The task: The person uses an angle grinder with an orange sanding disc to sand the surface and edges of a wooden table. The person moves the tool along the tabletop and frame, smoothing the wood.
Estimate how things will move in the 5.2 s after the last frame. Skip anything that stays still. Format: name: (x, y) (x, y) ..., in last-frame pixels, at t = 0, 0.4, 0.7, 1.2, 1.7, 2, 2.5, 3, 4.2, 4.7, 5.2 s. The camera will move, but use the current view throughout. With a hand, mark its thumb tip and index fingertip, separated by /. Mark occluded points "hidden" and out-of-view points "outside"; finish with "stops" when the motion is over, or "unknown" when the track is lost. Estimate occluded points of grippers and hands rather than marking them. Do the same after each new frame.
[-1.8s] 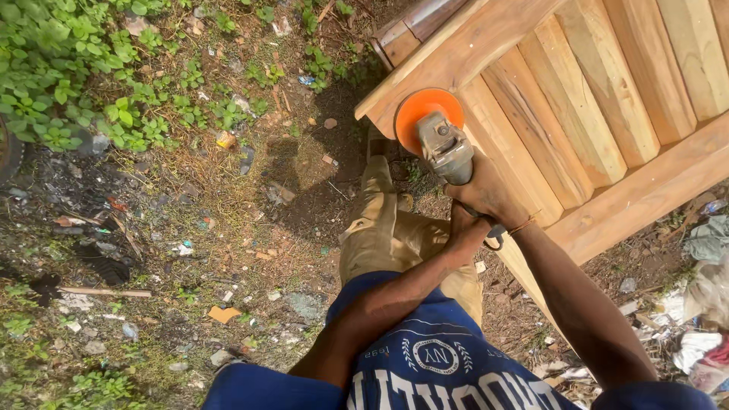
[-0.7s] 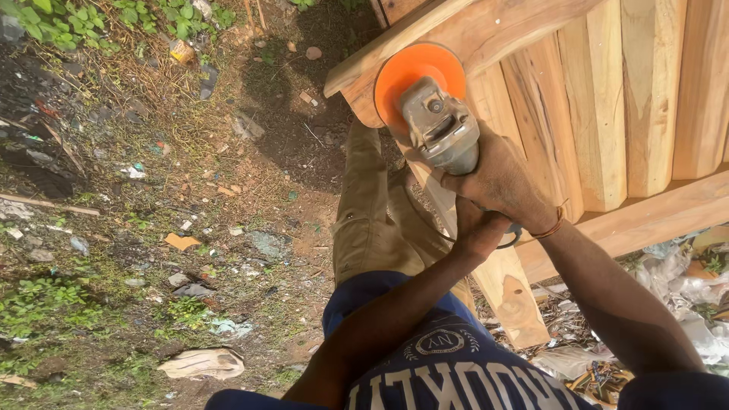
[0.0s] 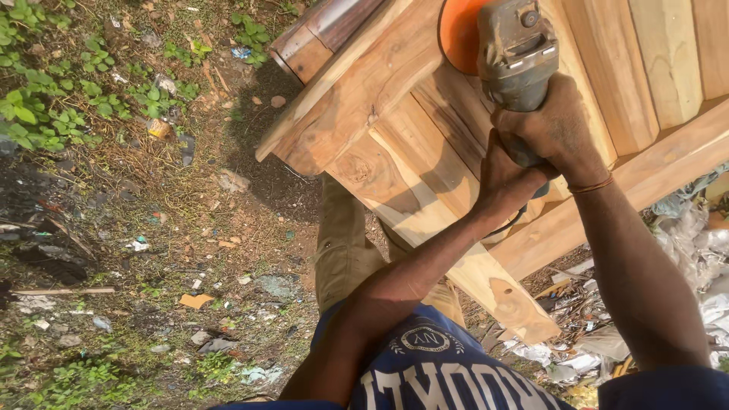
angle grinder with orange sanding disc: (518, 66) (507, 61) (549, 35) (498, 87) (606, 8) (545, 31) outside outside outside outside outside
left hand: (562, 167)/(522, 123) (564, 157)/(535, 129) (585, 144)/(552, 109) (567, 169)/(556, 159) (609, 132)/(604, 115) (544, 151)/(537, 100) (551, 80)/(550, 30) outside outside outside outside
right hand: (503, 117)/(505, 102) (501, 113)/(508, 94) (534, 90)/(538, 72) (497, 134)/(501, 96) (573, 59)/(576, 54) (519, 62)/(530, 48) outside outside outside unknown

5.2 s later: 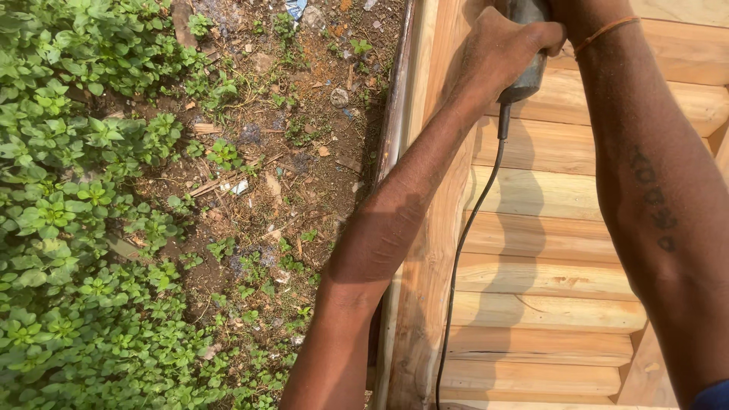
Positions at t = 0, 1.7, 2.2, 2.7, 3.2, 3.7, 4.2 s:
angle grinder with orange sanding disc: (525, 34) (500, 157) (480, 203) (465, 340) (461, 372) (482, 284) (511, 290)
left hand: (546, 54)/(535, 56) (529, 191)/(517, 184) (522, 305)/(503, 272) outside/(483, 382) outside (526, 377)/(500, 330) (538, 382)/(522, 346)

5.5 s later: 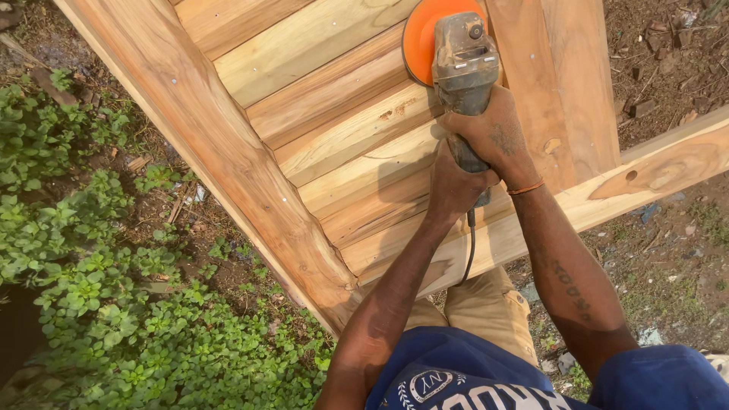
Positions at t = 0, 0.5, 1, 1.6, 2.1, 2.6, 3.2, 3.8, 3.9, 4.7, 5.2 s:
angle grinder with orange sanding disc: (465, 75) (361, 166) (439, 160) (434, 159) (431, 169) (479, 133) (477, 132) (386, 186) (402, 175) (351, 189) (372, 180)
left hand: (499, 172)/(474, 143) (428, 235)/(414, 212) (481, 244)/(468, 218) (476, 244)/(457, 216) (480, 248)/(454, 217) (516, 220)/(487, 190) (508, 223)/(479, 191) (448, 253)/(422, 228) (454, 250)/(428, 223) (425, 249)/(420, 238) (439, 246)/(417, 218)
right hand: (443, 119)/(451, 100) (362, 207)/(378, 175) (424, 203)/(430, 189) (419, 204)/(428, 189) (423, 211)/(428, 187) (469, 173)/(475, 157) (461, 177)/(467, 158) (383, 225)/(389, 200) (392, 218)/(398, 198) (350, 233)/(355, 203) (371, 224)/(375, 197)

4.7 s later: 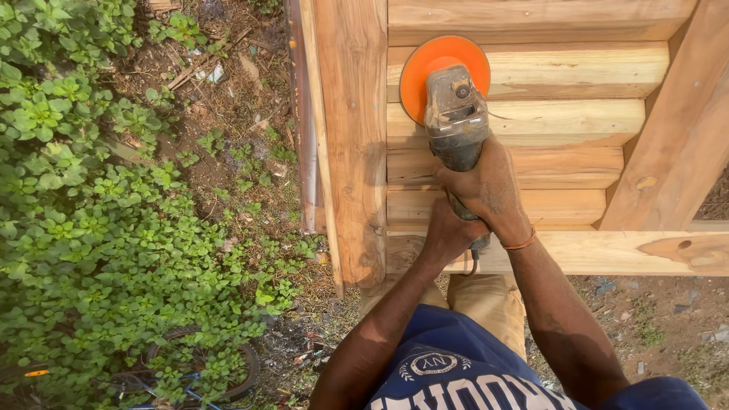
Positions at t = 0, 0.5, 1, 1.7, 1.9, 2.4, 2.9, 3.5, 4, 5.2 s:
angle grinder with orange sanding disc: (457, 125) (483, 126) (468, 167) (485, 173) (446, 174) (569, 183) (571, 178) (603, 173) (545, 179) (525, 182)
left hand: (497, 222)/(493, 209) (515, 225)/(498, 189) (510, 253)/(491, 216) (513, 259)/(493, 218) (495, 256)/(485, 235) (569, 273)/(550, 233) (591, 270)/(567, 234) (599, 264)/(587, 227) (558, 265)/(548, 238) (542, 268)/(522, 230)
right hand: (441, 169)/(456, 141) (466, 170)/(478, 145) (453, 204)/(468, 179) (461, 208)/(475, 186) (437, 211)/(454, 179) (544, 215)/(554, 197) (557, 210)/(567, 194) (583, 204)/(592, 187) (536, 214)/(554, 185) (507, 215)/(523, 192)

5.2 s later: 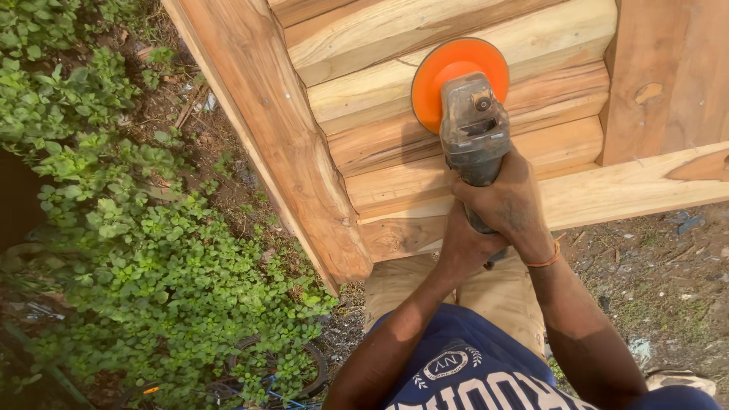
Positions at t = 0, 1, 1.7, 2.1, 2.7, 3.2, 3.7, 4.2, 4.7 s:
angle grinder with orange sanding disc: (475, 139) (502, 187) (401, 190) (421, 197) (453, 195) (413, 201) (538, 174) (531, 174) (555, 160)
left hand: (518, 232)/(493, 193) (528, 277)/(499, 228) (458, 267)/(429, 223) (467, 277)/(445, 230) (492, 281)/(467, 231) (474, 274)/(463, 247) (571, 271)/(542, 228) (570, 263)/(544, 222) (576, 258)/(558, 222)
right hand: (457, 182)/(474, 151) (466, 224)/(477, 205) (391, 229)/(403, 201) (400, 235)/(414, 211) (424, 233)/(439, 209) (406, 238)/(424, 207) (516, 213)/(529, 191) (520, 212)/(530, 184) (536, 205)/(549, 177)

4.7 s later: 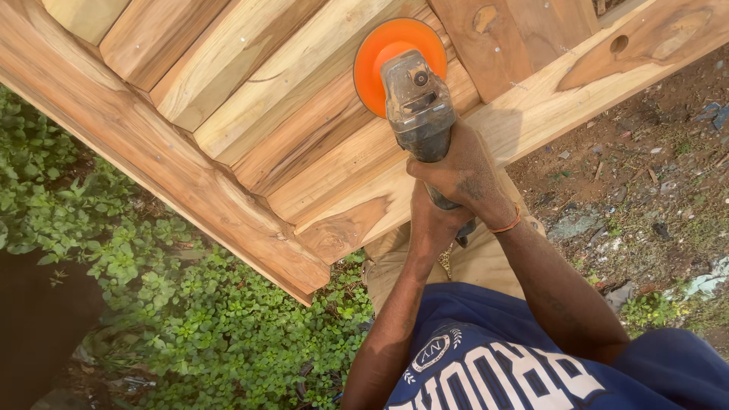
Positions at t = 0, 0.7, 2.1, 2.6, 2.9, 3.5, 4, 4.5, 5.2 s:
angle grinder with orange sanding disc: (421, 116) (383, 192) (358, 184) (327, 200) (323, 205) (331, 184) (312, 182) (329, 171) (431, 85)
left hand: (481, 204)/(458, 173) (460, 244)/(433, 209) (427, 246)/(397, 208) (400, 253)/(370, 218) (399, 255)/(362, 221) (429, 188)/(421, 176) (387, 163)/(364, 151) (401, 158)/(377, 146) (557, 44)/(481, 59)
right hand: (412, 166)/(425, 134) (393, 229)/(404, 186) (356, 233)/(359, 205) (330, 246)/(332, 221) (330, 250)/(330, 225) (346, 234)/(329, 207) (338, 218)/(320, 200) (356, 204)/(338, 185) (449, 140)/(436, 119)

